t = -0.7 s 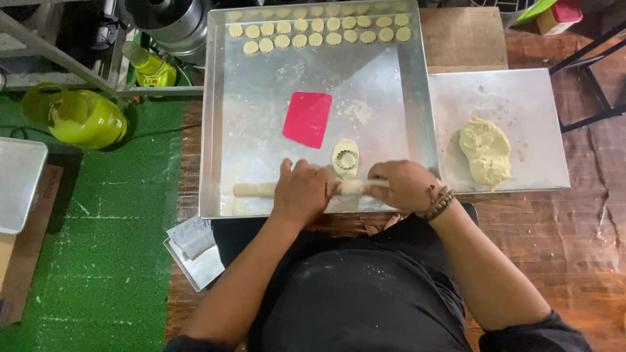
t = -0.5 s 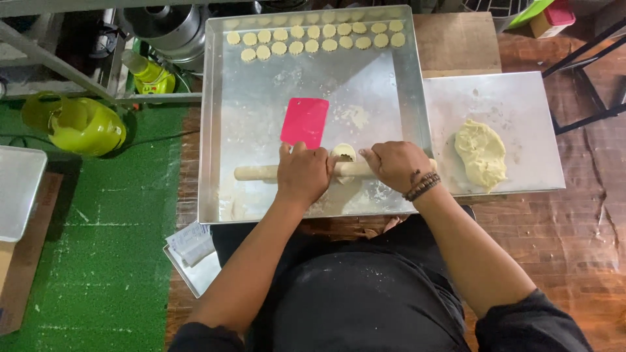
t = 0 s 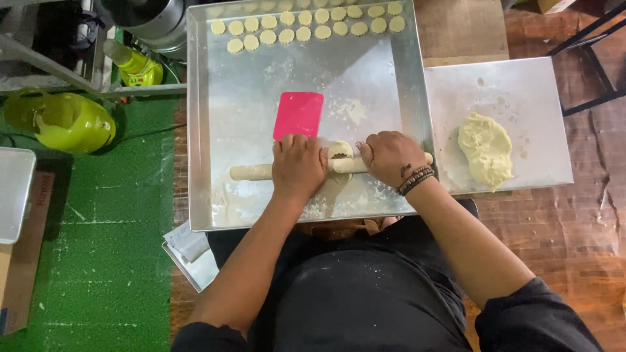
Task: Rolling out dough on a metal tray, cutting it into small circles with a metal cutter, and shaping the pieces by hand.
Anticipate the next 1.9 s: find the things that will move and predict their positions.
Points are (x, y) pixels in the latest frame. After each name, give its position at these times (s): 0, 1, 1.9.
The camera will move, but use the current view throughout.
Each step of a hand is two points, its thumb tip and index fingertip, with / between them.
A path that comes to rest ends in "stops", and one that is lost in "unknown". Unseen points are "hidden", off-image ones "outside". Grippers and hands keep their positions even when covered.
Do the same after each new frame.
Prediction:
left hand: (326, 149)/(312, 153) (326, 146)/(316, 133) (325, 140)/(315, 125)
right hand: (359, 144)/(373, 153) (362, 143)/(366, 128) (365, 137)/(371, 116)

